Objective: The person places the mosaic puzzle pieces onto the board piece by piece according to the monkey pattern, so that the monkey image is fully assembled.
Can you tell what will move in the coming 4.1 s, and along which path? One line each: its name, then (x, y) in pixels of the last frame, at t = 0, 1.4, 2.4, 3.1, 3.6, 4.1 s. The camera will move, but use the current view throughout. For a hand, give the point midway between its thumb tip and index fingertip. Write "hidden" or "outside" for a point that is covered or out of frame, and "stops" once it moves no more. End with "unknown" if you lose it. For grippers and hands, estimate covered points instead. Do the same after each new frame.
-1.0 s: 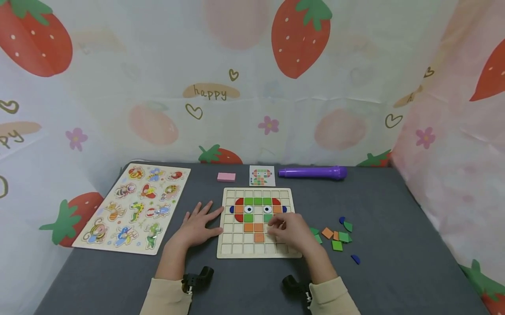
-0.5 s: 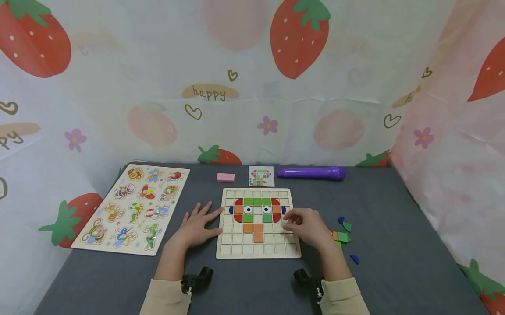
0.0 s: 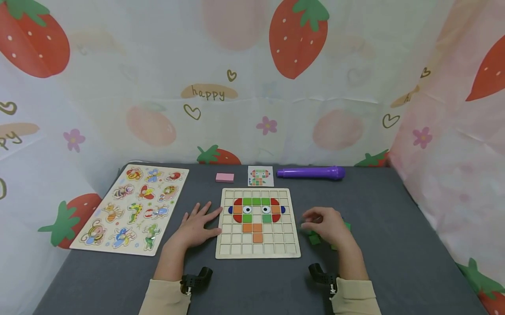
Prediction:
orange square tile: hidden (325, 234) (307, 215) (267, 231) (258, 245) (257, 249)
right hand: (296, 217) (315, 226) (300, 213) (266, 225) (256, 236) (255, 240)

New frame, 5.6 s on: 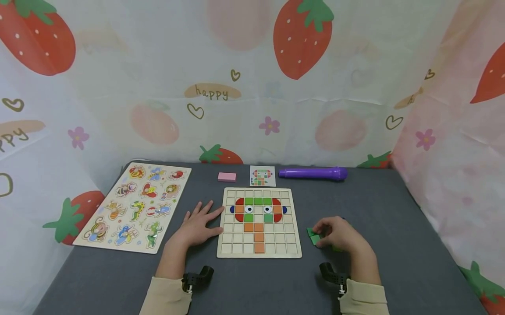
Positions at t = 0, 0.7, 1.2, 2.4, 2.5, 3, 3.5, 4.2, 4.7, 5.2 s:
green square tile: (315, 239) (307, 232) (293, 222) (247, 235) stops
right hand: (308, 233) (302, 228) (287, 216) (245, 227) (245, 227) (245, 230) (257, 222) (288, 210) (317, 212) (335, 230)

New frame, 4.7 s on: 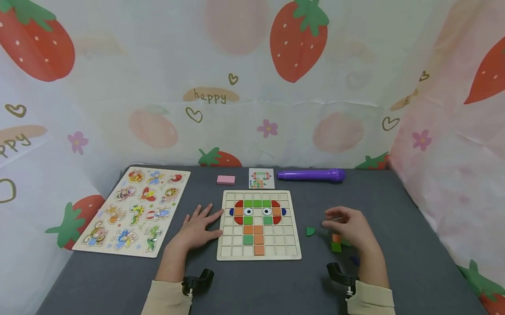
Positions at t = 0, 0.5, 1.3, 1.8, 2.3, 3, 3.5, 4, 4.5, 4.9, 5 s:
green square tile: (346, 242) (346, 239) (338, 230) (314, 215) (293, 216) (266, 230) (252, 241) (248, 247) stops
right hand: (316, 214) (334, 231) (329, 226) (307, 213) (288, 213) (264, 225) (252, 235) (245, 240) (247, 241) (254, 233) (256, 232)

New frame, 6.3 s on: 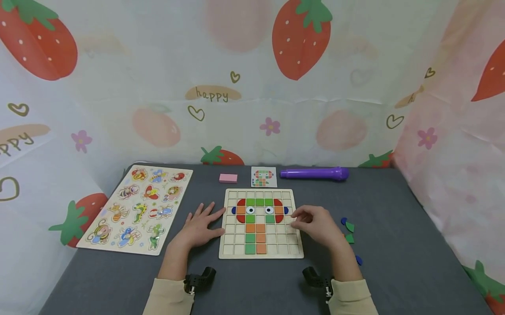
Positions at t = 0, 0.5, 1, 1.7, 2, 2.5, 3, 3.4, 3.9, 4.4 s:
lime green square tile: (339, 247) (339, 247) (339, 247) (339, 247) (339, 246) (334, 245) (314, 228) (320, 237) hidden hidden
green quarter-circle tile: (312, 230) (312, 230) (312, 230) (312, 230) (312, 230) (312, 230) (312, 230) (312, 230) (296, 232) (281, 233)
right hand: (286, 217) (305, 212) (323, 211) (335, 226) (330, 239) (328, 239) (311, 224) (313, 229) (300, 223) (273, 223)

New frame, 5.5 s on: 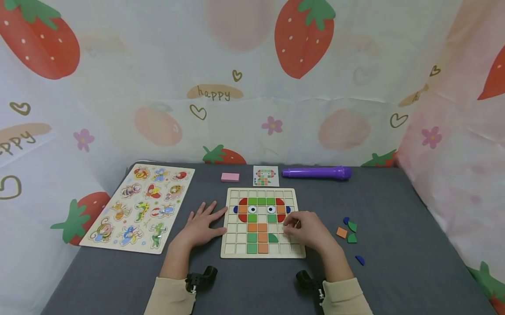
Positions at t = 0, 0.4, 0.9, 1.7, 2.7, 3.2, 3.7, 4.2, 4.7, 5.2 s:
lime green square tile: (326, 236) (325, 236) (323, 236) (321, 231) (269, 222) (241, 236) stops
right hand: (279, 224) (299, 225) (313, 231) (310, 229) (267, 217) (239, 228) (237, 230) (260, 222) (296, 209) (317, 208)

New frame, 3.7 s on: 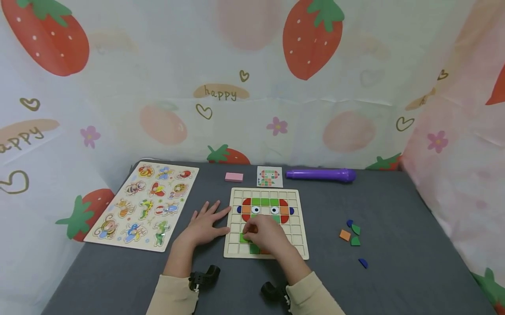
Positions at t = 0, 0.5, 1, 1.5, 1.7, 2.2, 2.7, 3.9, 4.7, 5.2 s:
green quarter-circle tile: (356, 229) (356, 229) (356, 229) (356, 229) (356, 229) (356, 229) (356, 229) (291, 211) (245, 226) (245, 228)
right hand: (241, 230) (264, 222) (300, 210) (321, 210) (330, 210) (344, 215) (345, 220) (287, 206) (243, 218) (240, 221)

